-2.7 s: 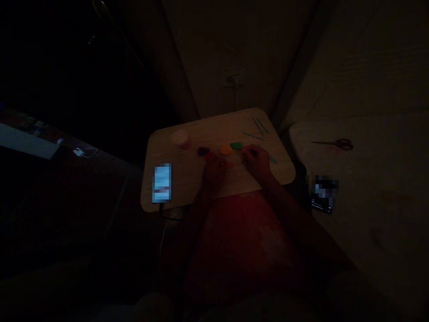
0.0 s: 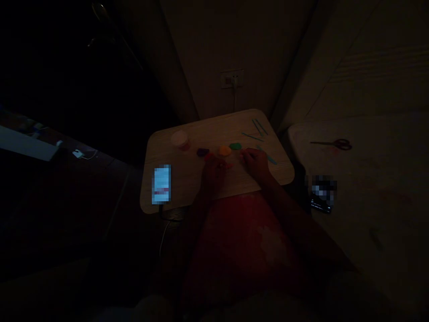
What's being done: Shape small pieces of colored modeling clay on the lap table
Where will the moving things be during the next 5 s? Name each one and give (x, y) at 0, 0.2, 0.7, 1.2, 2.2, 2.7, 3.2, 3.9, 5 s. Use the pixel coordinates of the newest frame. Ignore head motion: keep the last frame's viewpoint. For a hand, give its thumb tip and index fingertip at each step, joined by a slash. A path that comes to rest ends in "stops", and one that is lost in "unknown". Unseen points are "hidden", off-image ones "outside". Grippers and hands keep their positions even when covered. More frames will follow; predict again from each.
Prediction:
right hand: (241, 151)/(242, 160) (239, 153)/(240, 155) (242, 151)/(238, 152) (239, 153)/(240, 155) (243, 150)/(238, 152) (243, 150)/(239, 155) (244, 149)/(241, 145) (242, 151)/(240, 153) (243, 150)/(238, 152)

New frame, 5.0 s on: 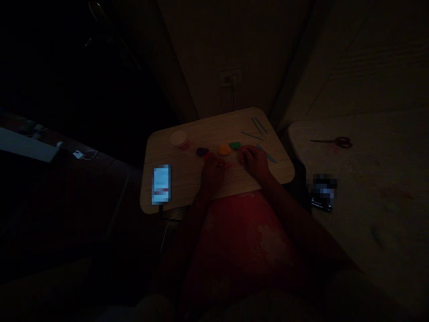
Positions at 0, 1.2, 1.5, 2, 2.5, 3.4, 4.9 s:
right hand: (242, 149)/(238, 152) (241, 150)/(237, 149) (237, 154)/(239, 158) (242, 151)/(235, 149) (239, 152)/(237, 154) (249, 144)/(248, 153) (242, 151)/(237, 151)

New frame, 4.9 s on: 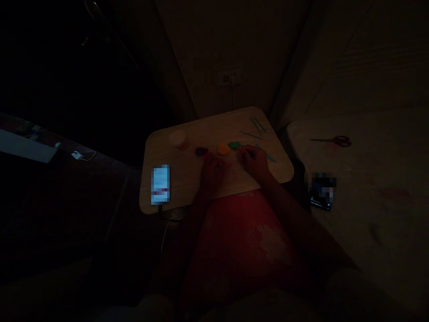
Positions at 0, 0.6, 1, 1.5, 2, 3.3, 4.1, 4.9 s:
right hand: (241, 150)/(236, 150) (236, 154)/(239, 158) (241, 148)/(237, 154) (239, 149)/(236, 147) (238, 152)/(239, 155) (239, 150)/(237, 153) (240, 149)/(242, 152) (239, 149)/(243, 156)

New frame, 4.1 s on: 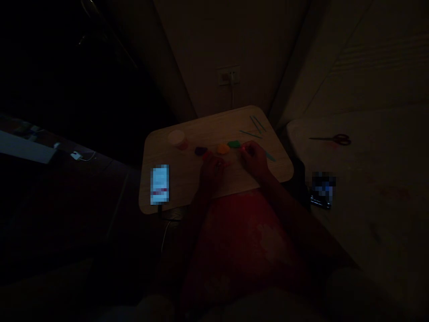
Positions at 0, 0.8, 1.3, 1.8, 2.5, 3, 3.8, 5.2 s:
thin pale sculpting tool: (242, 149) (242, 150) (243, 150) (242, 149) (242, 151) (240, 150) (240, 151) (233, 157)
right hand: (239, 148)/(241, 151) (239, 149)/(242, 155) (243, 147)/(240, 148) (239, 148)/(239, 152) (242, 147)/(237, 145) (238, 151)/(238, 153) (237, 151)/(235, 152) (228, 163)/(230, 162)

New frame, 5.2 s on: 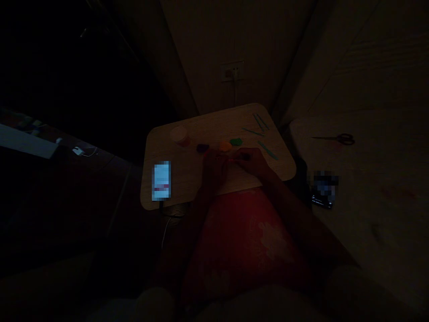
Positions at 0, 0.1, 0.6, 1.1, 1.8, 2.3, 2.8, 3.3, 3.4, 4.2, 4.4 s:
thin pale sculpting tool: (235, 155) (235, 155) (236, 153) hidden hidden hidden (241, 149) stops
left hand: (229, 160)/(228, 160) (230, 160)/(228, 160) (223, 160)/(224, 154) (225, 158)/(225, 147) (230, 164)/(231, 165) (228, 162)/(228, 168) (217, 156)/(220, 161) (220, 157)/(222, 165) stops
right hand: (230, 161)/(232, 160) (230, 161)/(232, 160) (234, 158)/(232, 157) (229, 163)/(228, 151) (228, 165)/(229, 166) (228, 166)/(228, 169) (242, 150)/(238, 153) (243, 149)/(238, 147) (241, 150)/(238, 151) (247, 146)/(242, 144) (244, 147)/(241, 148)

